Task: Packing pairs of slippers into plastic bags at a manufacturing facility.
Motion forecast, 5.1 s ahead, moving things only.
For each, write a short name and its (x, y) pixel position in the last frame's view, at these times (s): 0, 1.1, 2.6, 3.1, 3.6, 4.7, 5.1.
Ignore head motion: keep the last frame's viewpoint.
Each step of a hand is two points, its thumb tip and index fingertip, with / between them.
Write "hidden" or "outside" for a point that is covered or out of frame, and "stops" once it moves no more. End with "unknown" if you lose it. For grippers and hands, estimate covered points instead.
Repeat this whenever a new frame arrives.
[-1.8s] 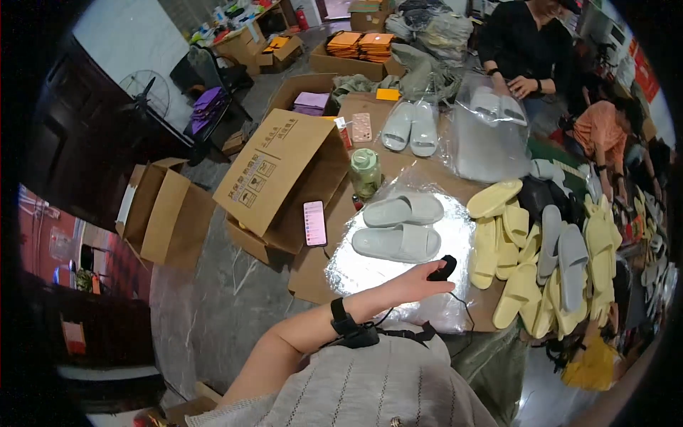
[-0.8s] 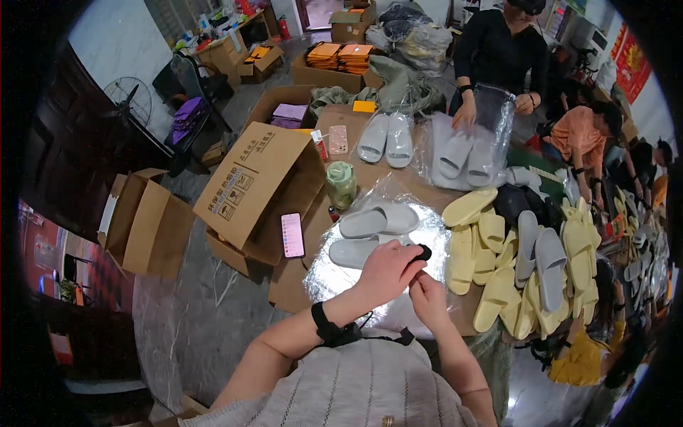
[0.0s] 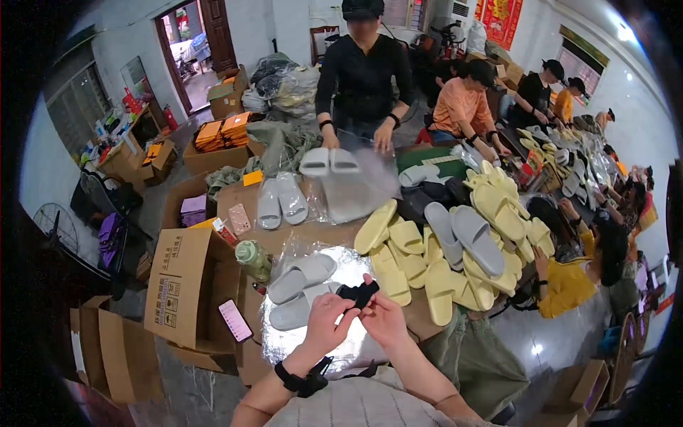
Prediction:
black strap-on device with cable: (359, 292) (408, 318) (406, 310) (378, 334) (396, 329) (403, 340) (399, 334)
left hand: (356, 312)/(352, 304) (394, 323)/(390, 318) (377, 332)/(376, 328) (379, 331)/(378, 328) (389, 335)/(387, 335) (386, 349)/(389, 341) (405, 342)/(399, 326)
right hand: (376, 294)/(365, 279) (381, 324)/(381, 318) (369, 329)/(362, 308) (369, 337)/(362, 330) (396, 331)/(387, 307) (374, 340)/(375, 316) (393, 311)/(408, 279)

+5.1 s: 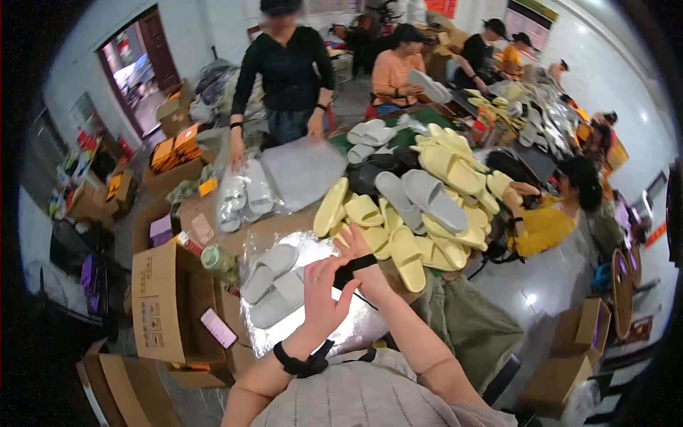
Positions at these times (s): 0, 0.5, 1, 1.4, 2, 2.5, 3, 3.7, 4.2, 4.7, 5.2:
black strap-on device with cable: (348, 272) (361, 290) (371, 316) (373, 321) (373, 336) (373, 372) (374, 311) (368, 296) (382, 305) (407, 318) (401, 340)
left hand: (357, 280)/(345, 263) (357, 301)/(353, 295) (364, 317)/(362, 310) (375, 315)/(372, 312) (321, 287)/(329, 286) (379, 323)/(385, 317) (361, 330)/(370, 316) (368, 306)/(367, 312) (387, 320)/(367, 325) (210, 245)/(216, 252) (222, 251)/(225, 256)
right hand: (342, 256)/(352, 224) (346, 237)/(350, 229) (335, 216)/(327, 217) (311, 249)/(309, 244) (279, 251)/(275, 247) (246, 328)/(250, 328) (344, 177)/(346, 172) (326, 196)/(324, 200) (333, 204)/(335, 209) (348, 229)/(349, 234) (336, 266)/(337, 267)

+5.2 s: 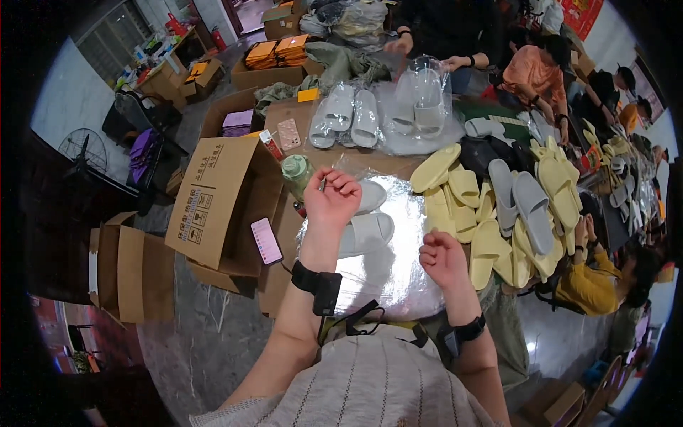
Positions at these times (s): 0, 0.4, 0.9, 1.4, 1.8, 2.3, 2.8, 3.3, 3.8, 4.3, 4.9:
black strap-on device with cable: (459, 333) (428, 353) (429, 355) (479, 359) (499, 393) (468, 403) (446, 406) (398, 404) (393, 395) (392, 396) hidden
left hand: (324, 166)/(325, 173) (319, 162)/(327, 171) (356, 156)/(363, 168) (300, 224)/(308, 231) (283, 371)/(287, 372) (241, 390)/(244, 390) (286, 357)/(290, 356) (275, 318)/(269, 317) (337, 345)/(332, 339) (341, 357)/(335, 349) (344, 339)/(341, 336)
right hand: (435, 231)/(435, 233) (339, 306)/(354, 302) (342, 301)/(358, 300) (437, 308)/(441, 293) (477, 345)/(481, 334) (441, 356)/(450, 345) (424, 356)/(433, 349) (395, 352)/(395, 364) (361, 348)/(360, 350) (348, 373)/(345, 373) (380, 319)/(378, 317)

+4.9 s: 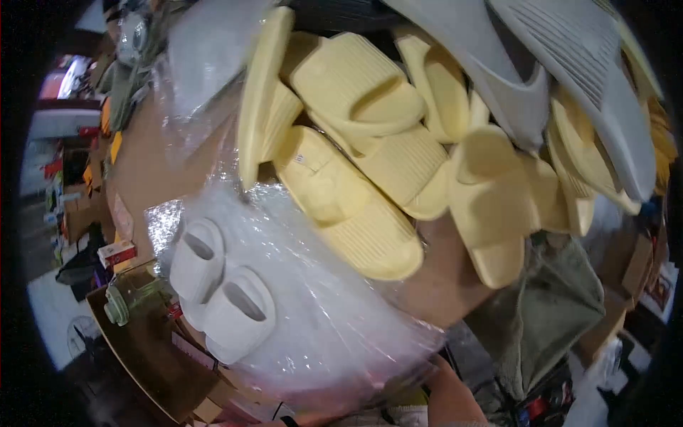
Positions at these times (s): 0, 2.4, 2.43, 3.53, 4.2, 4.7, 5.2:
left hand: (349, 375)/(346, 370) (315, 399)/(311, 397) (314, 398)/(311, 397) (316, 385)/(313, 383) (310, 378)/(308, 376) (297, 385)/(295, 381) (329, 394)/(328, 389)
right hand: (384, 310)/(382, 305) (432, 295)/(426, 294) (431, 294)/(425, 293) (412, 273)/(406, 275) (414, 280)/(409, 282) (432, 311)/(425, 313) (457, 408)/(458, 406)

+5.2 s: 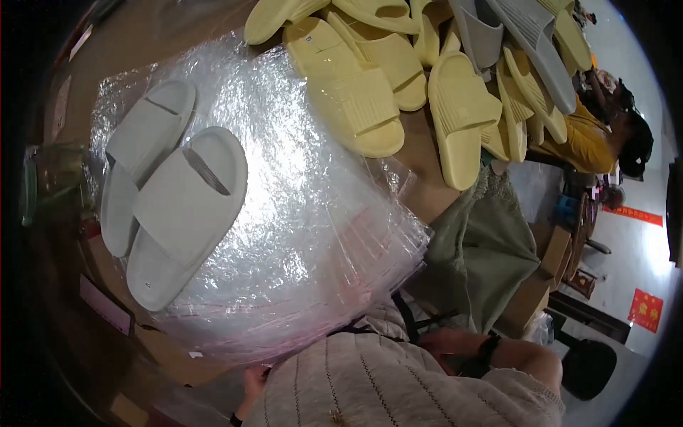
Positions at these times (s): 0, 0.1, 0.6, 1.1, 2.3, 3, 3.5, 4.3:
black strap-on device with cable: (481, 358) (482, 350) (479, 324) (465, 332) (424, 320) (450, 353) (455, 347) (436, 312)
left hand: (272, 371)/(269, 365) (281, 363)/(279, 359) (294, 372)/(293, 366) (250, 400)/(248, 396) unknown
right hand: (424, 360)/(422, 360) (418, 344)/(414, 343) (415, 331)/(421, 331) (394, 321)/(394, 314) (341, 332)/(331, 327) (367, 324)/(370, 314) (382, 336)/(377, 322) (344, 241)/(347, 218)

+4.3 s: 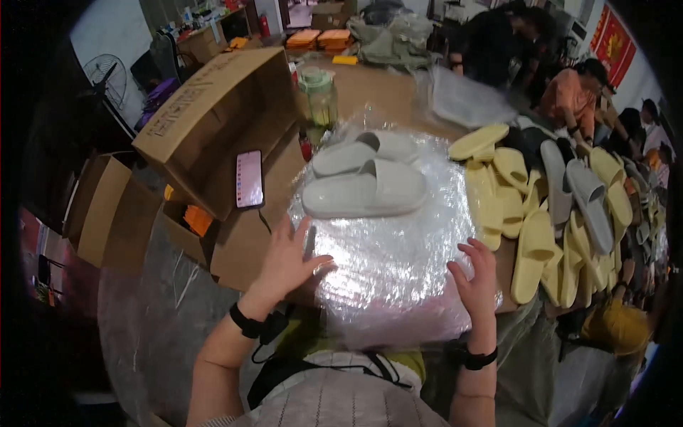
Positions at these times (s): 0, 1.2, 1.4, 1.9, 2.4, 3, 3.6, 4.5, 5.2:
pair of light grey slippers: (365, 174) (406, 194) (431, 222) (430, 228) (466, 256) (482, 253) (480, 280) (455, 270) (489, 297)
stack of clear plastic bags: (384, 235) (381, 233) (384, 234) (392, 231) (391, 234) (390, 234) (390, 234) (382, 215) (386, 214)
black strap-on device with cable: (475, 359) (463, 266) (481, 292) (455, 324) (487, 350) (476, 348) (468, 370) (450, 362) (457, 395)
left hand: (327, 257)/(307, 218) (361, 285)/(352, 250) (343, 249)/(331, 226) (330, 222)/(321, 199) (347, 266)/(335, 230) (343, 266)/(319, 235) (350, 255)/(348, 246) (340, 215)/(320, 180) (379, 288)/(385, 261)
right hand: (451, 266)/(461, 251) (416, 181)/(415, 180) (437, 215)/(431, 212) (425, 232)/(443, 232) (481, 249)/(489, 262) (484, 260)/(490, 273) (479, 288)/(485, 292) (460, 272)/(463, 280) (497, 310)/(500, 301)

